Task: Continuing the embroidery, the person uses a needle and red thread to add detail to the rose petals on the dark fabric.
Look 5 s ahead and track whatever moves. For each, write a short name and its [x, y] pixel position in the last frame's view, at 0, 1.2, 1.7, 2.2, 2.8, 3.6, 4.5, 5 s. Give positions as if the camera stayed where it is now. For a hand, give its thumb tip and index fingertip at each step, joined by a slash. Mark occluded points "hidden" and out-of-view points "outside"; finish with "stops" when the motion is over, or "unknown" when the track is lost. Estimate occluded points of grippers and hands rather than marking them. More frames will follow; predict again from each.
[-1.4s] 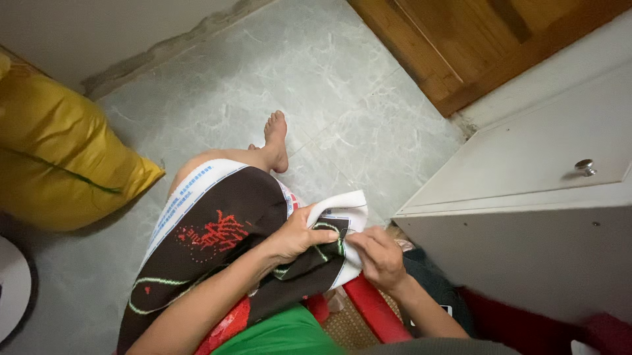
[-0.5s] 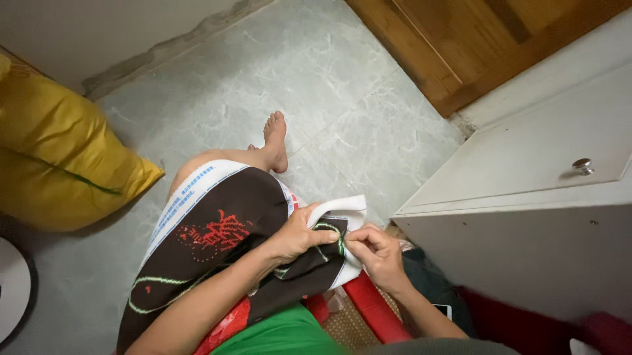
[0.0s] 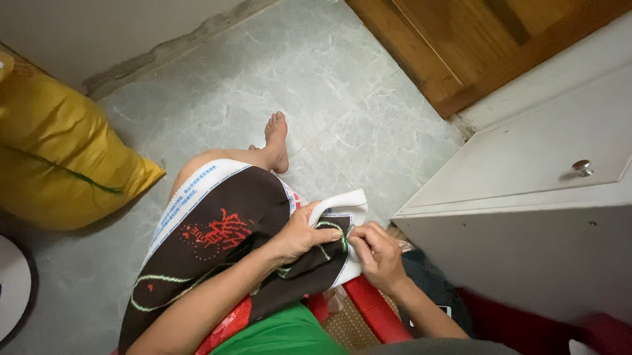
needle with green thread: [349, 234] [340, 225] [339, 224] [340, 225] [361, 237] [361, 211] [375, 201] [374, 192]
left hand: [342, 236]/[338, 213] [340, 232]/[332, 217] [339, 234]/[332, 217] [338, 229]/[337, 208] [336, 221]/[332, 210] [335, 218]/[331, 202] [333, 214]/[330, 204] [339, 223]/[332, 207]
right hand: [349, 235]/[348, 238] [341, 231]/[341, 228] [341, 226]/[342, 224] [341, 230]/[341, 228] [368, 253]/[362, 244] [364, 208]/[362, 209] [380, 191]/[377, 200] [389, 184]/[387, 177]

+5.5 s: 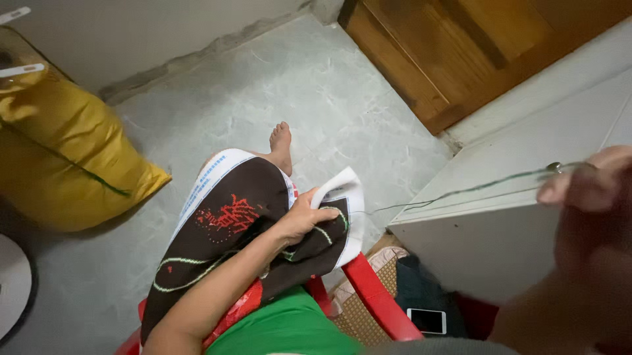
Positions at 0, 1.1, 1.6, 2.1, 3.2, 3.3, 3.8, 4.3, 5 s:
dark rose-patterned embroidery fabric: [249, 232] [229, 220] [233, 202] [220, 218] [224, 226] stops
needle with green thread: [541, 174] [343, 197] [351, 222] [345, 240] [472, 227] [388, 238] [290, 268] [290, 267] [296, 259]
left hand: [337, 213]/[336, 198] [299, 273]/[280, 229] [240, 219]/[241, 198] [294, 268]/[290, 266] [285, 278]/[285, 275] [285, 280]/[285, 276] [283, 277]/[276, 263] [279, 272]/[273, 256] [283, 274]/[278, 262]
right hand: [631, 200]/[604, 200] [343, 207]/[342, 206] [357, 224]/[356, 224] [348, 238]/[349, 240] [454, 226]/[453, 231] [399, 242]/[396, 250] [298, 277]/[291, 265] [298, 267]/[295, 269] [306, 262]/[299, 259]

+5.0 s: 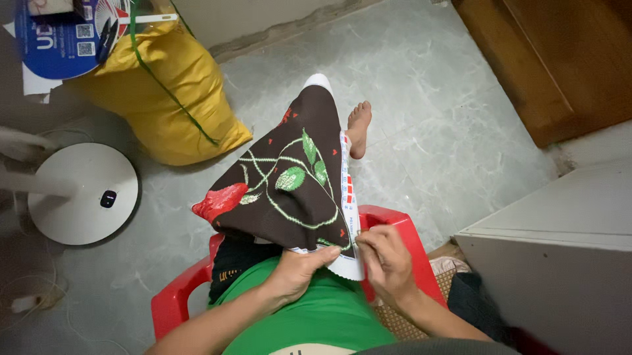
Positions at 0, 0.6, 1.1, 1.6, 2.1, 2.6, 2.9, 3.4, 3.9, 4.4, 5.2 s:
needle with green thread: [355, 239] [346, 248] [346, 248] [347, 245] [348, 243] [353, 241] [353, 250] [348, 249] stops
right hand: [365, 244]/[359, 239] [367, 260]/[353, 246] [369, 257]/[354, 247] [356, 246]/[351, 245] [358, 244]/[353, 245] [361, 241]/[356, 239] [370, 257]/[357, 248] [366, 259]/[354, 246] [369, 257]/[355, 247] [367, 260]/[353, 246] [357, 250]/[354, 251]

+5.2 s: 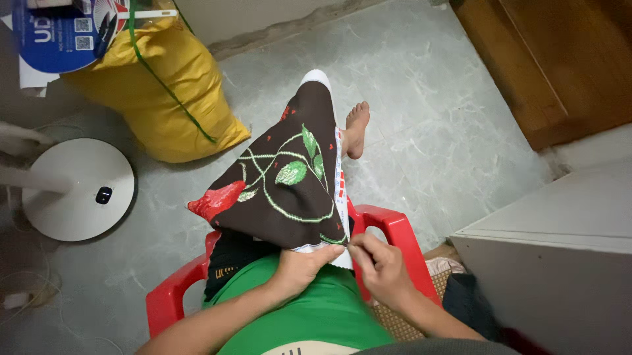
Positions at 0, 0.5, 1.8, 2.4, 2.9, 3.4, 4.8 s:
needle with green thread: [347, 244] [348, 242] [348, 236] [353, 237] [347, 242] [345, 239] [381, 214]
left hand: [341, 247]/[335, 230] [339, 247]/[329, 225] [332, 238]/[329, 223] [331, 238]/[327, 218] [334, 239]/[329, 221] [337, 243]/[327, 218] [338, 287]/[350, 270]
right hand: [354, 249]/[351, 250] [358, 256]/[347, 245] [357, 243]/[350, 239] [364, 245]/[356, 240] [355, 248]/[350, 244] [357, 250]/[347, 240] [385, 216]/[384, 218]

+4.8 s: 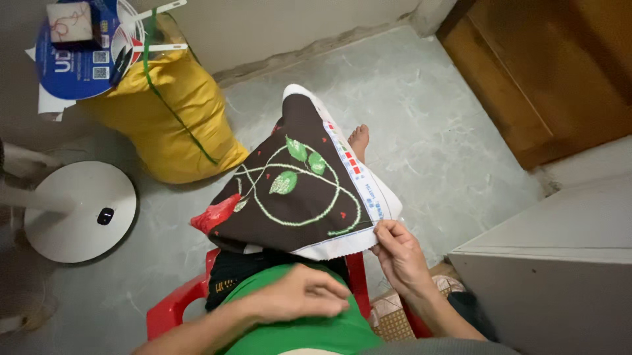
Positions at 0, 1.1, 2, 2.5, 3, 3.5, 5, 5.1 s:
dark rose-patterned embroidery fabric: [294, 187] [295, 207] [292, 202] [293, 200] [297, 195] [296, 199] stops
needle with green thread: [375, 227] [376, 241] [385, 246] [518, 316] [439, 271] [369, 231] stops
left hand: [334, 297]/[346, 281] [374, 301]/[375, 293] [349, 244]/[356, 237] [352, 241]/[356, 236] [363, 221]/[367, 214] [360, 230]/[366, 231] [355, 237]/[360, 237] [355, 237]/[360, 237]
right hand: [379, 229]/[378, 231] [380, 245]/[378, 247] [391, 249]/[387, 247] [534, 317]/[538, 354] unknown

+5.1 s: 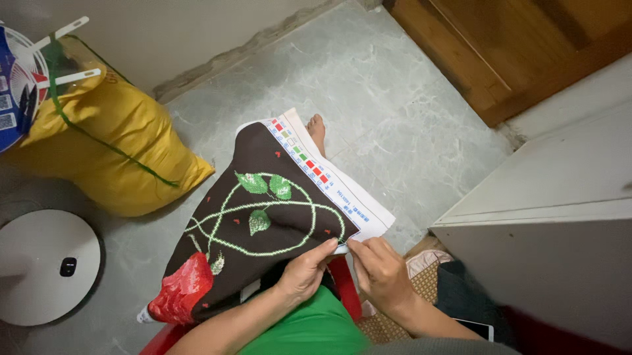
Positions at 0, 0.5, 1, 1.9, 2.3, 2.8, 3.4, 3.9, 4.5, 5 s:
needle with green thread: [347, 243] [346, 241] [349, 238] [347, 247] [355, 232] [351, 243] [351, 243] [352, 242] [352, 235] [351, 234]
left hand: [334, 242]/[339, 240] [334, 242]/[340, 240] [337, 241]/[343, 234] [337, 239]/[344, 237] [344, 227]/[350, 225] [345, 229]/[355, 233] [344, 230]/[353, 232] [344, 230]/[356, 232] [344, 230]/[355, 236] [341, 222]/[345, 222]

